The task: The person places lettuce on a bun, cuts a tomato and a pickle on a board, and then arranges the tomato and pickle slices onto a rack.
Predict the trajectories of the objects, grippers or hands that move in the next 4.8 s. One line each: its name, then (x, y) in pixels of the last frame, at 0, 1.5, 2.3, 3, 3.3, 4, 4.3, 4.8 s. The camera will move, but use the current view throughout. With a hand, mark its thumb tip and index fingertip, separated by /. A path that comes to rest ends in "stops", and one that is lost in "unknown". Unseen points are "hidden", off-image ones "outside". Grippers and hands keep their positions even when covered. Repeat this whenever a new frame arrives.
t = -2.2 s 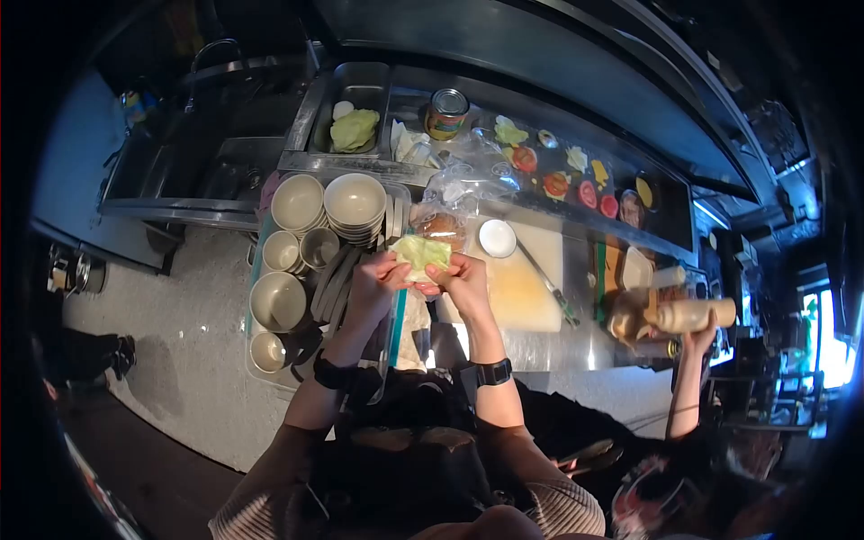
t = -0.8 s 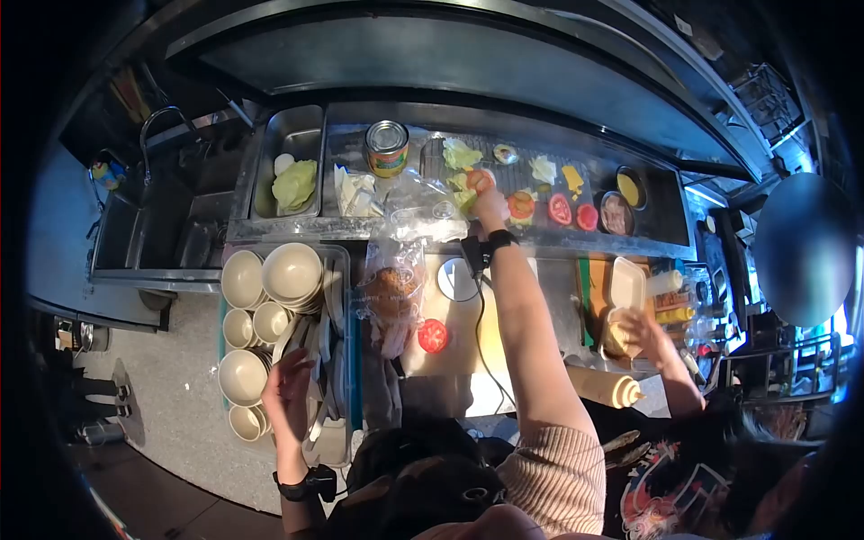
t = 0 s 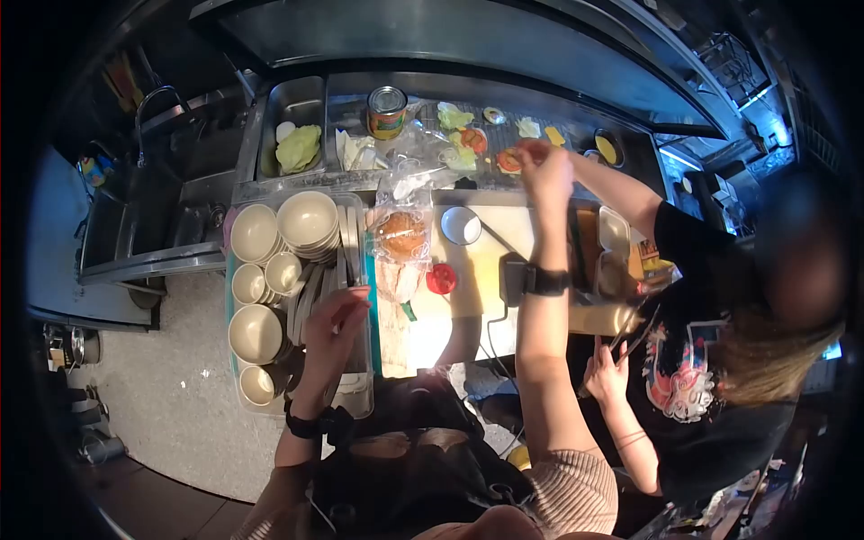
red tomato chunk: (441, 278) (460, 298) (429, 301) (430, 298) (435, 299) (454, 287) (449, 286) (447, 284)
long knife with green handle: (499, 239) (499, 239) (513, 254) (456, 340) (463, 351) (482, 294) (484, 307) (486, 310)
left hand: (361, 311)/(364, 292) (454, 301)/(451, 293) (435, 300)/(428, 280) (440, 301)/(430, 283) (443, 300)/(435, 283) (466, 288)/(459, 272) (462, 287)/(455, 273) (460, 285)/(453, 272)
right hand: (517, 148)/(522, 151) (467, 301)/(463, 281) (527, 274)/(534, 260) (462, 367)/(462, 350) (465, 378)/(466, 361) (488, 354)/(488, 338) (490, 367)/(490, 352) (490, 371)/(491, 352)

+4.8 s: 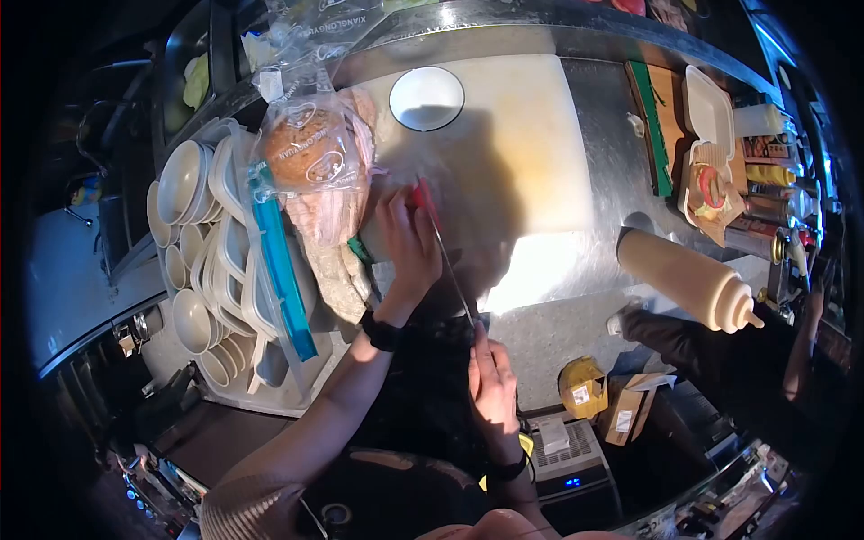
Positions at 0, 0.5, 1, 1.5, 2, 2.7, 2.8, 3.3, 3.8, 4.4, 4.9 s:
long knife with green handle: (450, 270) (449, 272) (450, 281) (448, 276) (440, 272) (436, 263) (436, 264) (438, 265) (440, 262) (440, 262) (436, 254)
left hand: (421, 208)/(410, 185) (424, 205)/(410, 183) (423, 210)/(409, 186) (427, 212)/(414, 186) (407, 212)/(406, 198) (419, 215)/(412, 210) (421, 218)/(411, 211) (429, 215)/(409, 206) stops
right hand: (477, 354)/(479, 324) (476, 359)/(478, 328) (476, 363)/(479, 332) (471, 362)/(473, 330) (460, 356)/(463, 327) (462, 356)/(465, 325) (461, 358)/(463, 327) (468, 361)/(468, 331) (472, 360)/(472, 328) (466, 360)/(470, 325) (460, 345)/(467, 309)

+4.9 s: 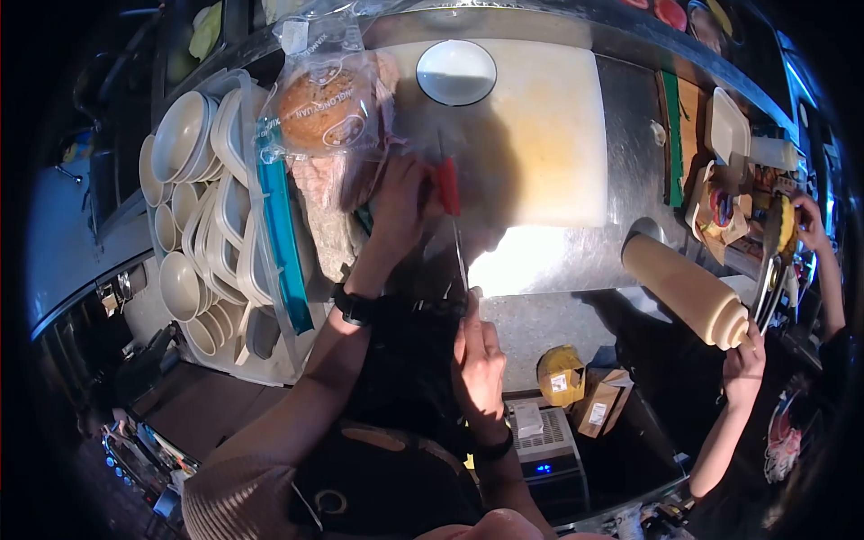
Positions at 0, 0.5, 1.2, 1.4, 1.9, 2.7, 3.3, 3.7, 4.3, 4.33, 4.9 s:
long knife with green handle: (456, 236) (451, 242) (446, 244) (441, 232) (441, 242) (440, 227) (442, 236) (440, 223) (441, 230) (440, 224) (438, 244)
left hand: (439, 190)/(432, 178) (447, 193)/(433, 177) (433, 192)/(438, 183) (425, 194)/(436, 185) (418, 181)/(427, 181) (438, 183)/(426, 178) (446, 185)/(430, 183) (447, 186)/(429, 183) (443, 185)/(426, 182) (444, 185)/(427, 182) (434, 181)/(423, 181)
right hand: (464, 329)/(475, 294) (463, 337)/(474, 305) (462, 343)/(477, 308) (458, 334)/(473, 299) (455, 343)/(472, 305) (454, 322)/(471, 290) (458, 334)/(474, 293) (459, 322)/(473, 282) (450, 313)/(467, 282) (450, 310)/(467, 279) (451, 339)/(465, 305)

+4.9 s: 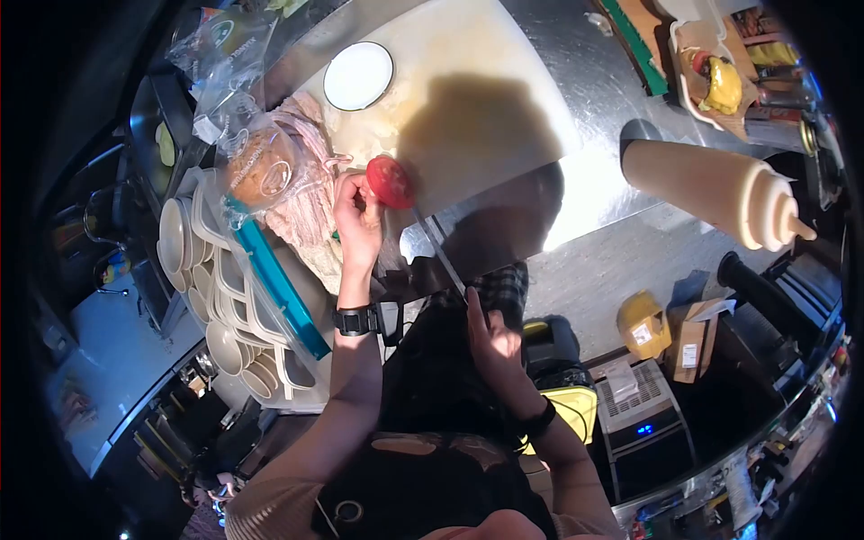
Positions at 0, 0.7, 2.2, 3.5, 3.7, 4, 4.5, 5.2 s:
long knife with green handle: (431, 236) (546, 155) (523, 113) (523, 113) (523, 113) (523, 113) (523, 113) (514, 122)
left hand: (379, 182)/(376, 185) (380, 187)/(369, 182) (382, 192)/(367, 186) (383, 195)/(366, 187) (383, 191)/(367, 183) (389, 197)/(374, 188) (390, 185)/(374, 184) (392, 187)/(370, 178)
right hand: (473, 325)/(470, 288) (536, 271)/(559, 232) outside outside outside outside unknown

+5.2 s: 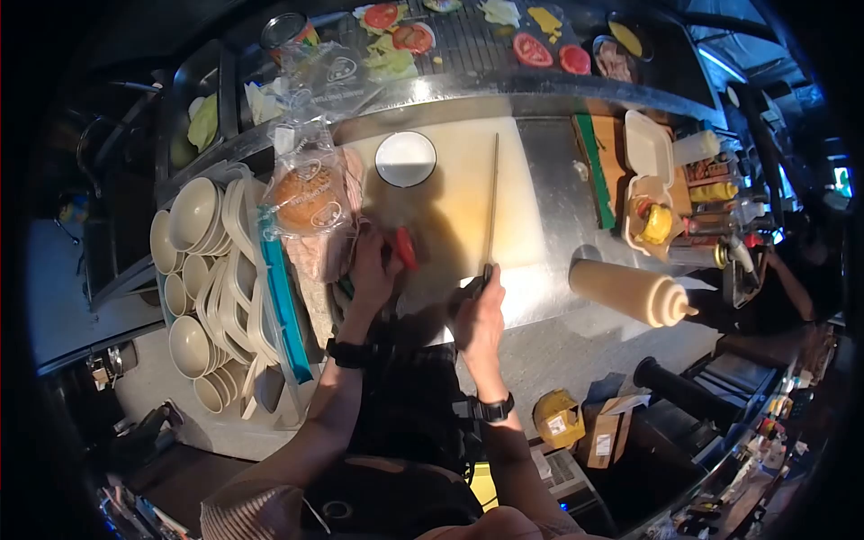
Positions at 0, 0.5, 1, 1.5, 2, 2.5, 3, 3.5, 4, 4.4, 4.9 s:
long knife with green handle: (491, 229) (417, 294) (417, 301) (418, 301) (414, 299) (409, 297) (411, 307) (418, 309) stops
left hand: (404, 256)/(389, 243) (409, 253)/(401, 244) (402, 251)/(401, 240) (399, 250)/(398, 245) (392, 242)/(405, 240) (386, 234)/(401, 242) (388, 240)/(400, 244) (398, 256)/(396, 242) (413, 259)/(399, 240) stops
right hand: (474, 298)/(501, 265) (457, 375)/(458, 350) (462, 380)/(456, 352) (466, 385)/(458, 351) (456, 384)/(455, 348) (452, 390)/(451, 350) (444, 396)/(445, 358) (451, 386)/(450, 352) stops

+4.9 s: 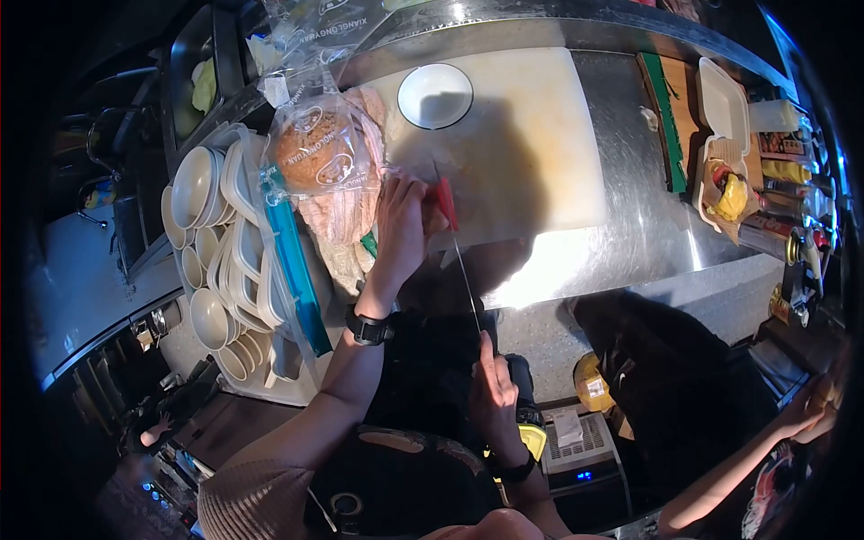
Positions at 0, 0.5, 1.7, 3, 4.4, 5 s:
left hand: (443, 214)/(429, 191) (432, 212)/(425, 188) (427, 203)/(426, 204) (437, 206)/(426, 206) (451, 210)/(428, 204) (451, 209)/(431, 202)
right hand: (482, 366)/(487, 335) (481, 366)/(486, 334) (472, 373)/(476, 326) stops

